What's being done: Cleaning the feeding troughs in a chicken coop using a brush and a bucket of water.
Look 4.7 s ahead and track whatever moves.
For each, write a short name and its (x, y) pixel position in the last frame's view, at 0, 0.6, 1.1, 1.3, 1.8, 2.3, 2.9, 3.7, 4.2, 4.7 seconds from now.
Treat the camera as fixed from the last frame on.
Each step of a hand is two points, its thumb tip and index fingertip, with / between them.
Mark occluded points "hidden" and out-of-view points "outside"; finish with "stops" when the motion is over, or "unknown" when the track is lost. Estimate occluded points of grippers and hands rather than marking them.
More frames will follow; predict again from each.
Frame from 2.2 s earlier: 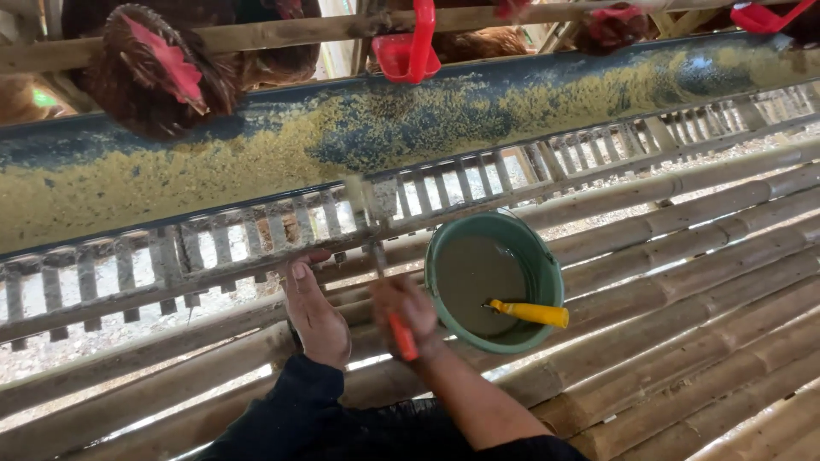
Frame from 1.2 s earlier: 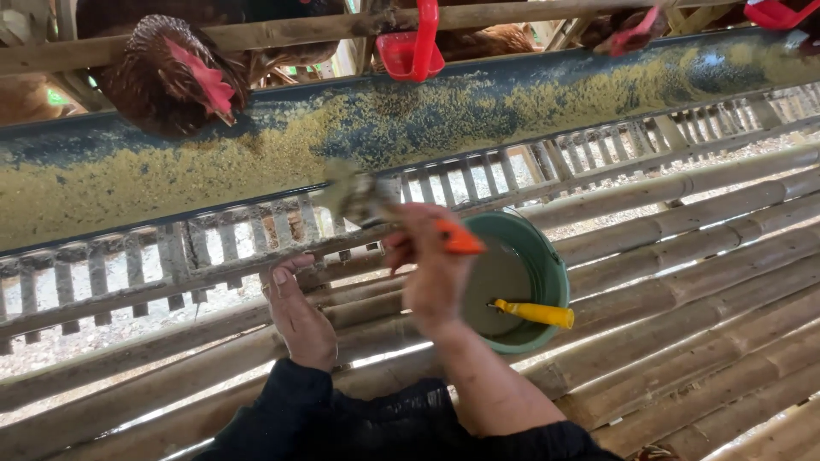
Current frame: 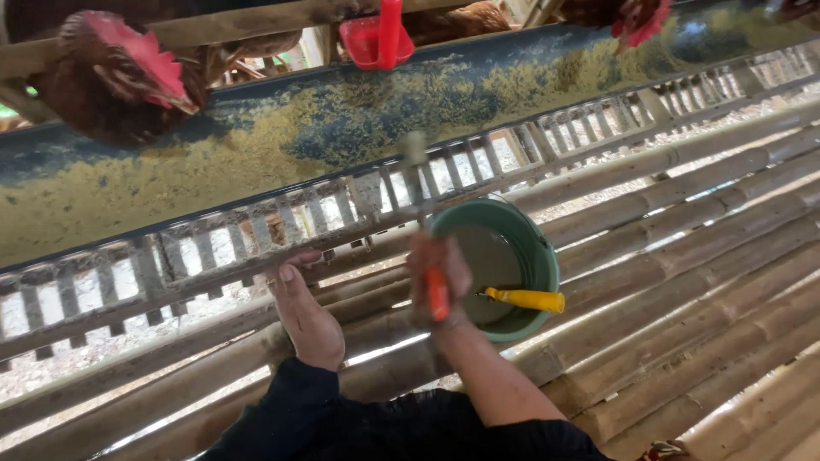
orange-handled brush: (427, 228) (412, 224) (521, 183) (609, 151) (595, 149) (565, 150) (631, 151) (624, 141) (698, 108) (659, 133)
green plastic bucket: (491, 270) (491, 270) (491, 270) (491, 270) (491, 270) (491, 270) (468, 272) (511, 247) (518, 245) (522, 247)
left hand: (280, 273)/(317, 258) (351, 255)/(382, 252) (439, 257)/(456, 258) (472, 259)/(485, 257) (490, 292)/(488, 282) (479, 282)/(463, 272) (421, 270)/(406, 248) (464, 243)/(447, 224) (477, 256)/(460, 220) (476, 245)/(466, 210)
right hand: (424, 256)/(413, 255) (416, 248)/(419, 246) (525, 209)/(525, 199) (607, 157)/(595, 161) (620, 151)/(611, 161) (601, 163)/(585, 164) (629, 170)/(623, 162) (611, 157)/(612, 151) (671, 127)/(685, 113) (649, 152)/(648, 143)

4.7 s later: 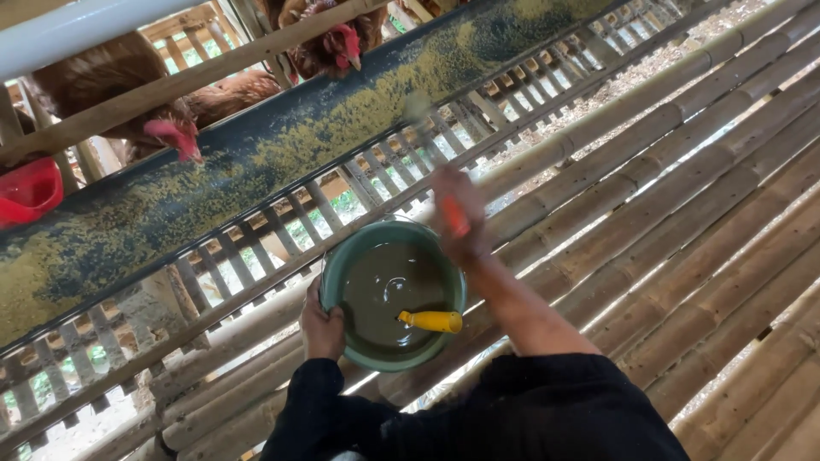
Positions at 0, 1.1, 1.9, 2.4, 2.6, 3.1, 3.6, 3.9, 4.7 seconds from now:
orange-handled brush: (437, 164) (477, 125) (487, 127) (475, 143) (500, 112) (529, 107) (494, 97) (527, 77) (523, 92)
green plastic bucket: (392, 295) (413, 317) (445, 285) (466, 254) (469, 257) (472, 241) stops
left hand: (336, 309)/(319, 274) (351, 325)/(337, 282) (388, 283)/(374, 248) (409, 258)/(394, 233) (413, 261)/(395, 235) (404, 200)/(405, 194) (423, 175)/(429, 166) (410, 162)/(418, 152) (469, 165)/(464, 156)
right hand: (434, 186)/(431, 177) (467, 142)/(471, 131) (481, 145)/(479, 147) (491, 156)/(485, 155) (493, 130)/(491, 122) (539, 120)/(539, 130) (510, 96)/(509, 106) (539, 78)/(543, 85) (534, 110)/(533, 102)

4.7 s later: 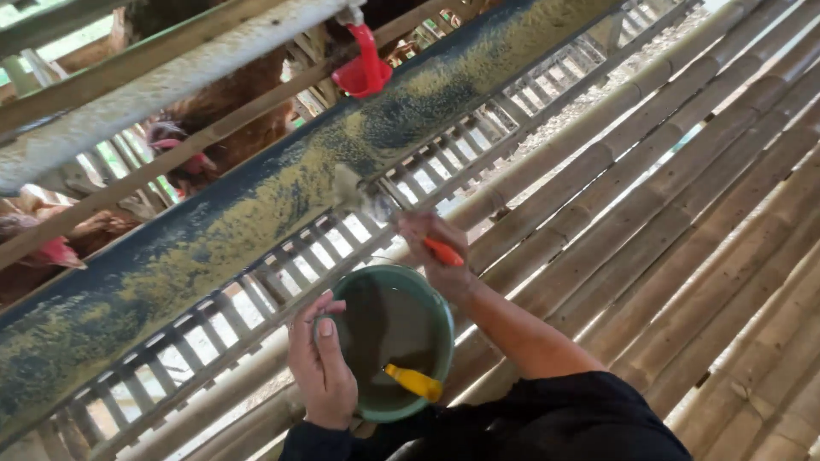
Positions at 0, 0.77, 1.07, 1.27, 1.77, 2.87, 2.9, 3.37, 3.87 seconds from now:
orange-handled brush: (395, 215) (462, 174) (508, 145) (411, 207) (452, 175) (511, 139) (505, 142) (497, 139) (510, 134)
left hand: (323, 323)/(331, 295) (410, 303)/(410, 279) (404, 313)/(404, 287) (390, 325)/(390, 297) (379, 328)/(383, 291) (379, 307)/(392, 274) (378, 306)/(392, 275) (381, 294)/(393, 271) (388, 294)/(401, 270)
right hand: (408, 233)/(405, 226) (448, 197)/(459, 188) (494, 171)/(497, 164) (421, 222)/(419, 208) (448, 195)/(450, 182) (501, 159)/(497, 157) (494, 159)/(491, 153) (488, 161)/(482, 161) (520, 147)/(515, 146)

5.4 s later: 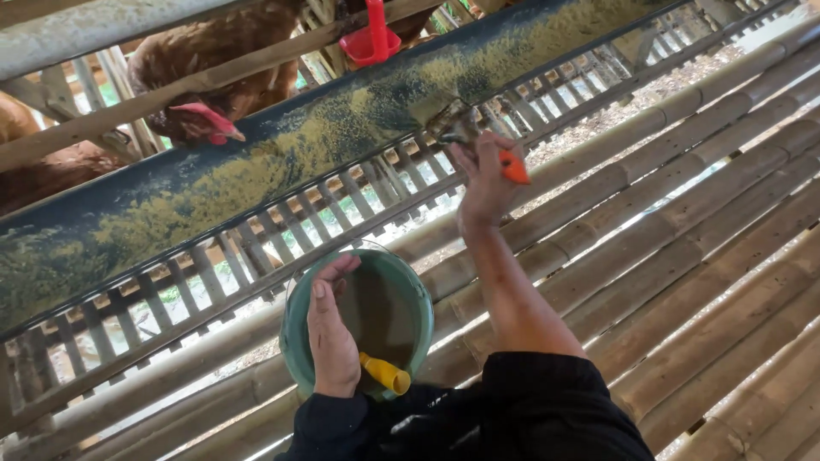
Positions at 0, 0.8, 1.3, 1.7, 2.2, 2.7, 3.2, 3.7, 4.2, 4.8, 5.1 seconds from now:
orange-handled brush: (466, 140) (385, 175) (400, 169) (432, 156) (435, 172) (419, 182) (354, 233) (349, 253) (368, 303) (495, 229) (444, 252)
left hand: (318, 285)/(349, 260) (277, 297)/(315, 269) (270, 294)/(308, 265) (274, 289)/(312, 261) (293, 281)/(327, 260) (291, 280)/(325, 259) (277, 281)/(313, 255) (235, 299)/(279, 266) (233, 304)/(280, 278) (348, 301)/(379, 288) (373, 298)/(401, 289)
right hand: (480, 147)/(475, 145) (407, 165)/(407, 170) (426, 163)/(427, 165) (436, 178)/(425, 182) (439, 172)/(443, 173) (422, 183)/(425, 184) (369, 250)/(364, 236) (349, 265)/(348, 258) (368, 318)/(378, 313) (486, 235)/(485, 229) (449, 260)/(450, 252)

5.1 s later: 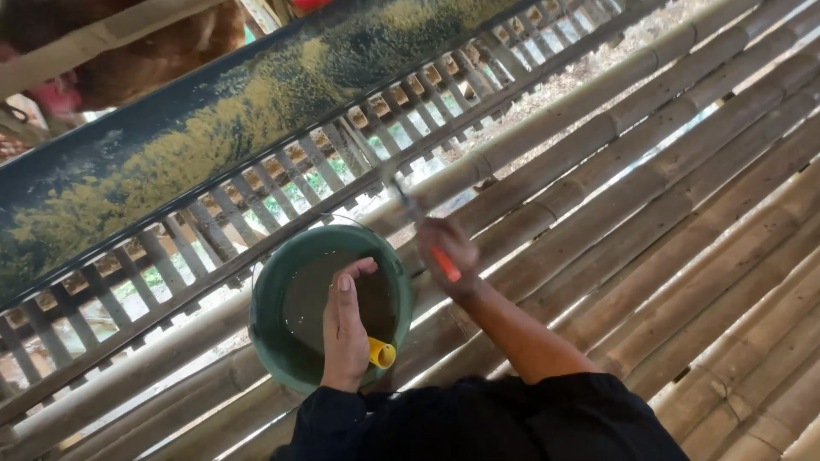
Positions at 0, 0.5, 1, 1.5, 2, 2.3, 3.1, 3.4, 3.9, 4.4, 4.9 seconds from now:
orange-handled brush: (420, 225) (502, 166) (505, 150) (473, 163) (448, 187) (479, 162) (390, 229) (396, 206) (424, 202) (390, 224) (379, 224)
green plastic bucket: (331, 310) (331, 310) (331, 310) (331, 310) (331, 310) (331, 310) (340, 310) (339, 315) (349, 356) (341, 360) (341, 360)
left hand: (342, 284)/(374, 270) (358, 277)/(387, 266) (354, 278)/(384, 267) (327, 275)/(357, 262) (321, 274)/(352, 260) (310, 277)/(340, 263) (273, 321)/(259, 287) (274, 324)/(265, 283) (295, 373)/(267, 334) (263, 313)/(270, 307) (239, 316)/(257, 299)
right hand: (426, 233)/(426, 225) (512, 180)/(511, 181) (504, 154)/(502, 155) (478, 165)/(474, 169) (450, 197)/(449, 195) (471, 179)/(468, 176) (391, 226)/(387, 220) (399, 210)/(395, 207) (430, 199)/(435, 204) (404, 207)/(423, 220) (387, 213)/(392, 230)

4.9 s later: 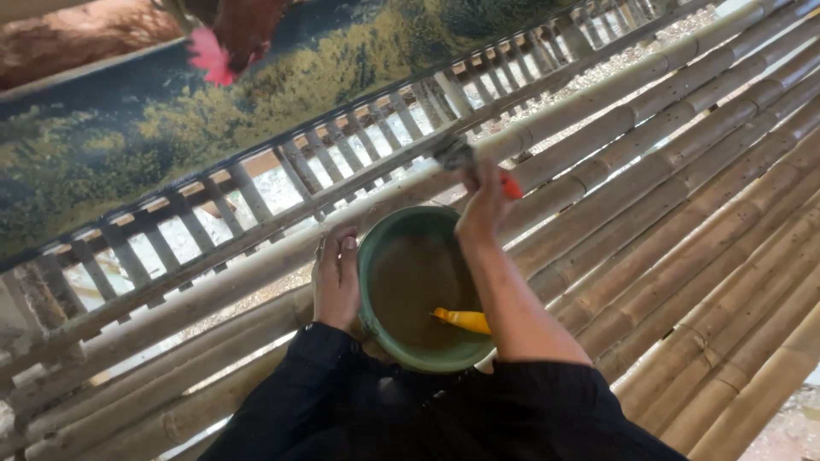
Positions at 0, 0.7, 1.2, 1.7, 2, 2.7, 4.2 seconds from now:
orange-handled brush: (474, 166) (352, 224) (324, 240) (431, 181) (420, 188) (420, 273) (425, 192)
left hand: (349, 238)/(356, 226) (309, 264)/(324, 258) (279, 277)/(299, 268) (300, 268)/(322, 260) (308, 261)/(331, 255) (231, 284)/(269, 276) (239, 287)/(276, 269)
right hand: (484, 156)/(486, 173) (368, 211)/(377, 211) (340, 226)/(350, 232) (435, 171)/(450, 184) (429, 178)/(463, 191) (422, 302)/(421, 298) (435, 208)/(422, 206)

